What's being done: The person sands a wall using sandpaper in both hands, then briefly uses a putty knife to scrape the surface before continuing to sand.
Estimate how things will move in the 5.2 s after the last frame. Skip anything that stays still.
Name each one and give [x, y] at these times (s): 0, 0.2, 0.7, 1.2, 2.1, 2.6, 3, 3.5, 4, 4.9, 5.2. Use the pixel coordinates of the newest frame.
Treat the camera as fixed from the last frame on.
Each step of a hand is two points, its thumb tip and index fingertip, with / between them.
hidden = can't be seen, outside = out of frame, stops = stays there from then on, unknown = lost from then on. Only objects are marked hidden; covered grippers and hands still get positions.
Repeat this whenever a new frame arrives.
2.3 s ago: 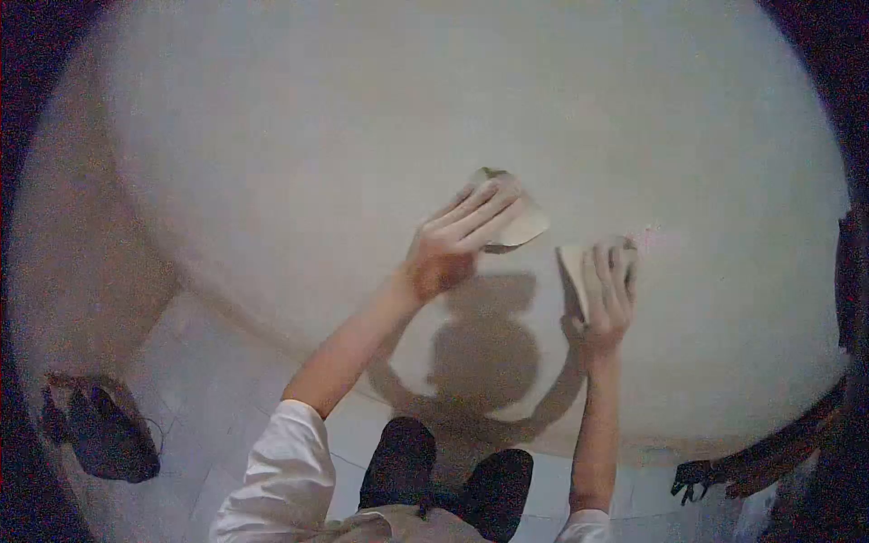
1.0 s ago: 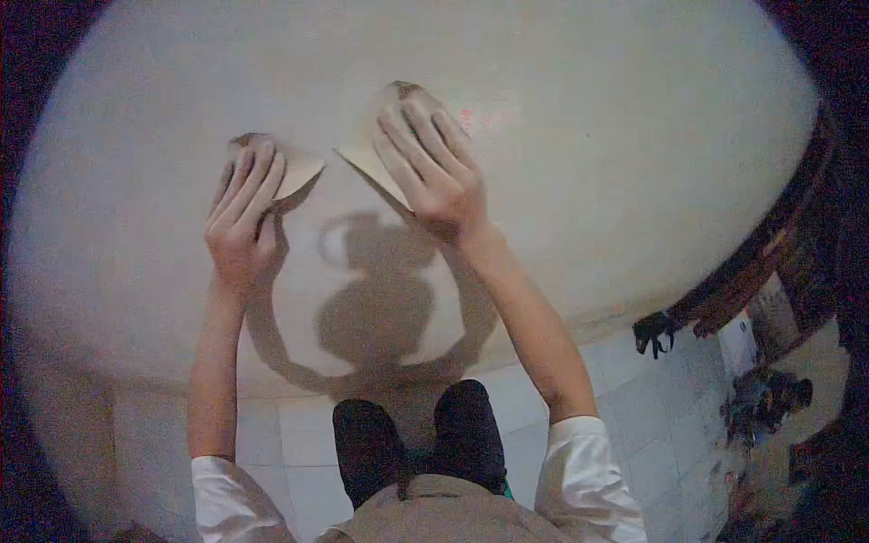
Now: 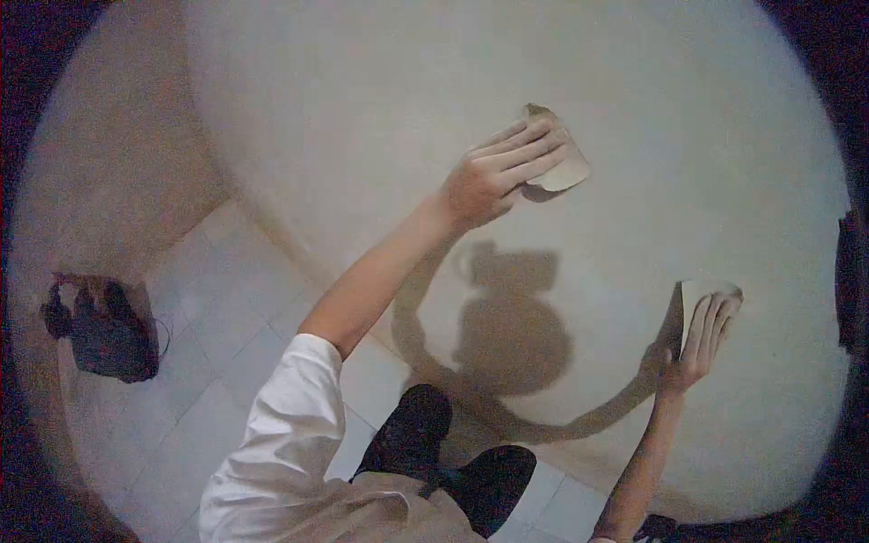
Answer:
folded sandpaper sheet: [553, 155] [520, 128] [554, 171] [555, 175] [509, 77] [641, 39] [747, 62] [784, 97] [705, 54] [736, 105] [791, 186]
folded sandpaper sheet: [706, 310] [709, 303] [711, 304] [707, 316] [795, 274] [818, 233] [827, 241] hidden [791, 227] [796, 249] [818, 294]
left hand: [521, 171]/[561, 145] [497, 147]/[535, 124] [523, 184]/[561, 165] [524, 190]/[563, 175] [474, 122]/[525, 72] [613, 69]/[655, 34] [725, 90]/[761, 61] [777, 126]/[786, 91] [717, 98]/[709, 64] [720, 131]/[743, 99] [781, 209]/[799, 186]
right hand: [671, 338]/[706, 296] [681, 325]/[710, 289] [673, 328]/[710, 291] [676, 338]/[708, 307] [764, 299]/[793, 256] [795, 247]/[815, 208] [814, 262]/[827, 226] unknown

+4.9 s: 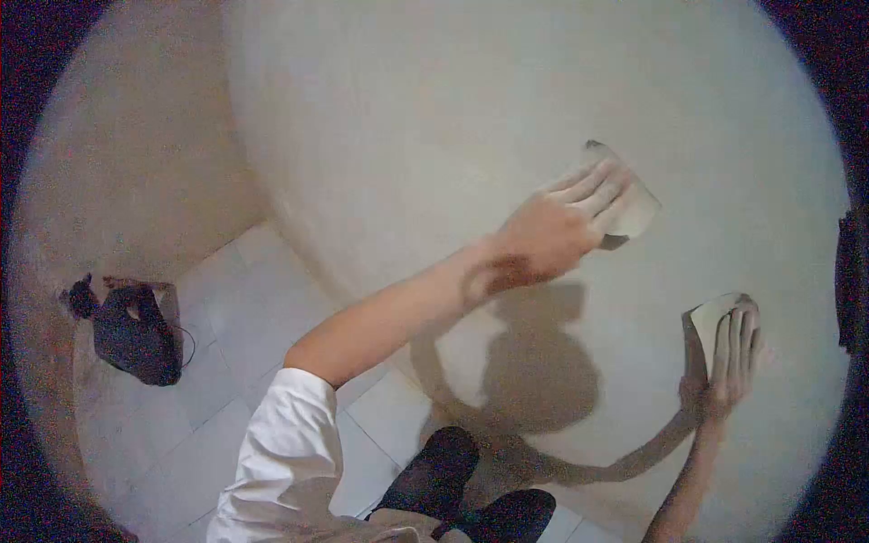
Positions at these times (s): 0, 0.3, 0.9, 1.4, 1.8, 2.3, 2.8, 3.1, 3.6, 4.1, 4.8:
folded sandpaper sheet: [619, 197] [712, 266] [745, 383] [633, 262] [561, 225] [630, 289] [579, 171] [605, 232] [481, 199] [480, 234] [616, 141]
folded sandpaper sheet: [722, 329] [761, 367] [766, 438] [704, 436] [681, 437] [729, 393] [772, 389] [719, 406] [697, 402] [705, 400] [716, 406]
left hand: [594, 232]/[631, 186] [691, 295]/[725, 264] [726, 391]/[759, 379] [609, 274]/[646, 261] [538, 242]/[570, 210] [612, 293]/[645, 276] [580, 207]/[596, 177] [584, 250]/[618, 231] [491, 224]/[500, 194] [477, 261]/[496, 215] [639, 170]/[642, 135]
right hand: [719, 346]/[729, 314] [761, 382]/[769, 355] [756, 453]/[775, 434] [689, 449]/[718, 429] [668, 435]/[683, 428] [713, 415]/[733, 388] [747, 418]/[776, 379] [704, 424]/[730, 393] [682, 422]/[705, 392] [687, 421]/[712, 388] [695, 429]/[719, 394]

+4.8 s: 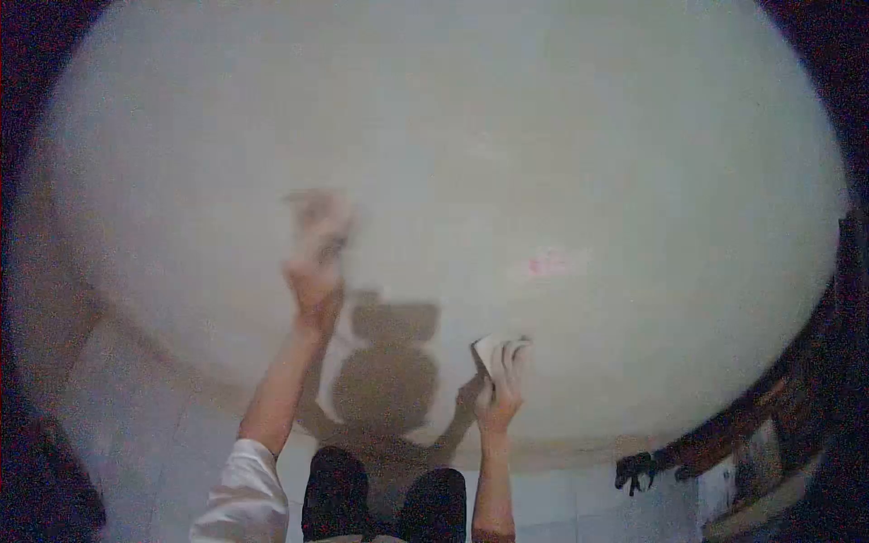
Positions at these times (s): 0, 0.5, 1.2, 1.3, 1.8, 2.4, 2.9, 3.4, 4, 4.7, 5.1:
folded sandpaper sheet: [320, 221] [198, 218] [223, 215] [287, 245] [330, 64] [381, 45] [422, 35] [506, 68] [423, 55] [479, 51] [542, 150]
folded sandpaper sheet: [500, 357] [507, 349] [507, 341] [511, 345] [509, 343] [501, 347] [492, 334] [501, 346] [495, 311] [522, 324] [509, 334]
left hand: [338, 234]/[341, 208] [211, 216]/[203, 202] [237, 225]/[235, 197] [278, 262]/[289, 231] [334, 110]/[355, 53] [340, 81]/[392, 40] [390, 77]/[435, 33] [464, 105]/[533, 67] [388, 90]/[447, 57] [468, 86]/[500, 50] [510, 179]/[568, 148]
right hand: [490, 378]/[496, 348] [492, 368]/[502, 341] [497, 366]/[505, 330] [497, 371]/[507, 336] [502, 370]/[507, 333] [496, 369]/[501, 339] [487, 355]/[489, 327] [491, 366]/[504, 339] [490, 330]/[497, 304] [510, 341]/[519, 317] [503, 356]/[507, 332]

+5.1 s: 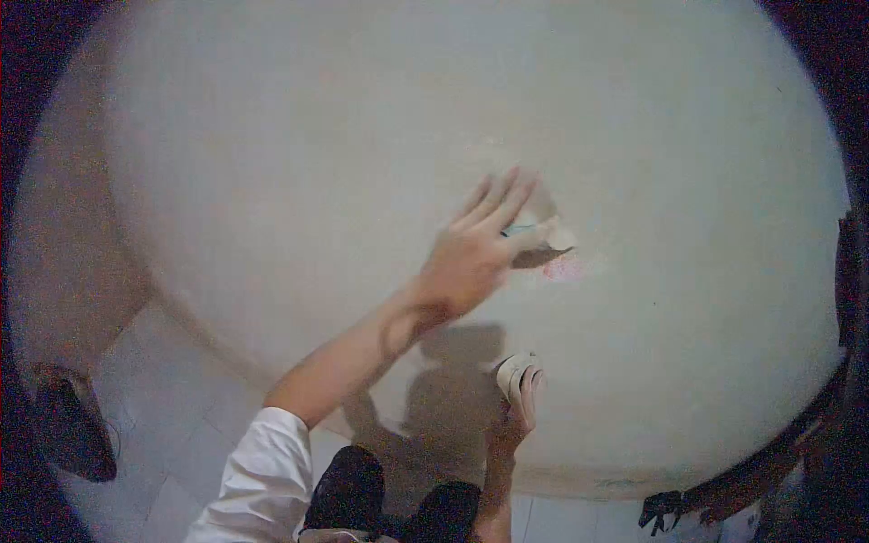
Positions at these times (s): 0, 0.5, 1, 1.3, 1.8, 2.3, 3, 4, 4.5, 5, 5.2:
folded sandpaper sheet: [535, 223] [343, 137] [399, 157] [413, 261] [384, 328] [394, 363] [396, 288] [400, 300] [319, 296] [344, 287] [356, 267]
folded sandpaper sheet: [517, 375] [513, 376] [515, 375] [517, 376] [516, 384] [464, 377] [567, 348] [581, 375] [565, 358] stops
left hand: [506, 247]/[558, 221] [342, 162]/[355, 124] [395, 185]/[394, 159] [398, 257]/[412, 281] [361, 330]/[380, 319] [377, 360]/[393, 347] [410, 301]/[398, 297] [405, 310]/[391, 304] [329, 305]/[317, 303] [341, 299]/[324, 284] [355, 294]/[356, 257]
right hand: [508, 393]/[517, 372] [496, 389]/[513, 369] [499, 385]/[514, 367] [504, 389]/[516, 370] [499, 397]/[504, 394] [456, 384]/[454, 373] [553, 348]/[554, 355] [568, 391]/[578, 368] [548, 375]/[559, 355] stops

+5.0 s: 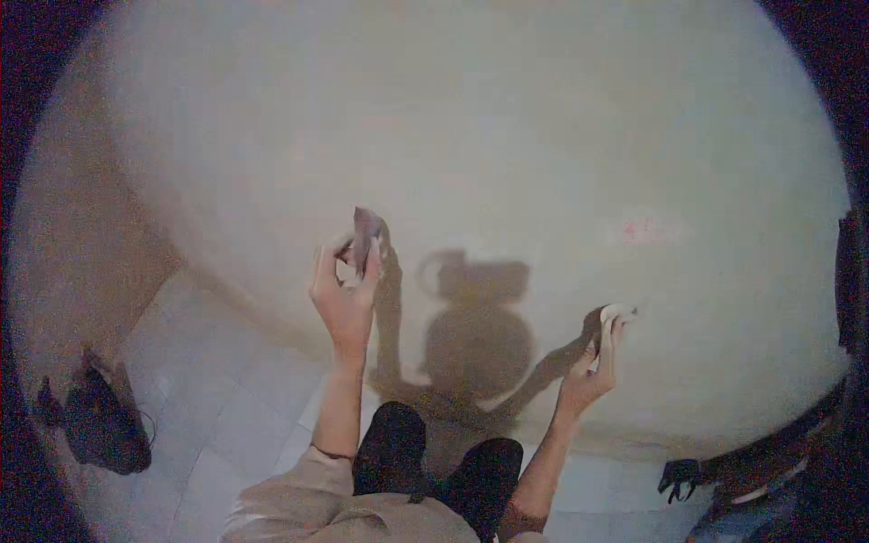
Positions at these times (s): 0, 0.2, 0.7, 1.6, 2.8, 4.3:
folded sandpaper sheet: [365, 240] [378, 217] [422, 214] [345, 183] [288, 179] [411, 247]
folded sandpaper sheet: [614, 326] [618, 325] [609, 323] [617, 327] [614, 335] [522, 292]
left hand: [362, 255]/[341, 239] [379, 248]/[378, 204] [436, 232]/[425, 198] [339, 207]/[345, 166] [306, 203]/[304, 184] [408, 262]/[413, 233]
right hand: [597, 343]/[608, 321] [598, 344]/[610, 321] [593, 343]/[604, 323] [600, 343]/[611, 320] [596, 340]/[620, 324] [536, 308]/[533, 281]

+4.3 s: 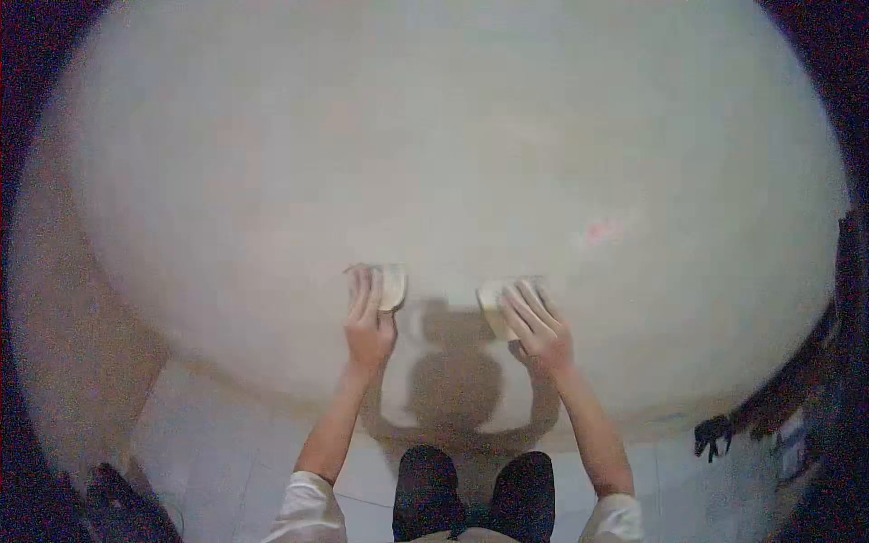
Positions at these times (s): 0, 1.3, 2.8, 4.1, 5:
folded sandpaper sheet: [379, 286] [364, 298] [354, 309] [390, 300] [374, 328]
folded sandpaper sheet: [509, 305] [671, 251] [700, 228] [678, 185] [658, 152]
left hand: [380, 304]/[377, 271] [372, 312]/[371, 283] [368, 320]/[372, 316] [397, 308]/[408, 318] [382, 325]/[383, 313]
right hand: [530, 318]/[519, 291] [650, 267]/[662, 245] [670, 233]/[683, 205] [674, 220]/[676, 164] [637, 177]/[649, 132]

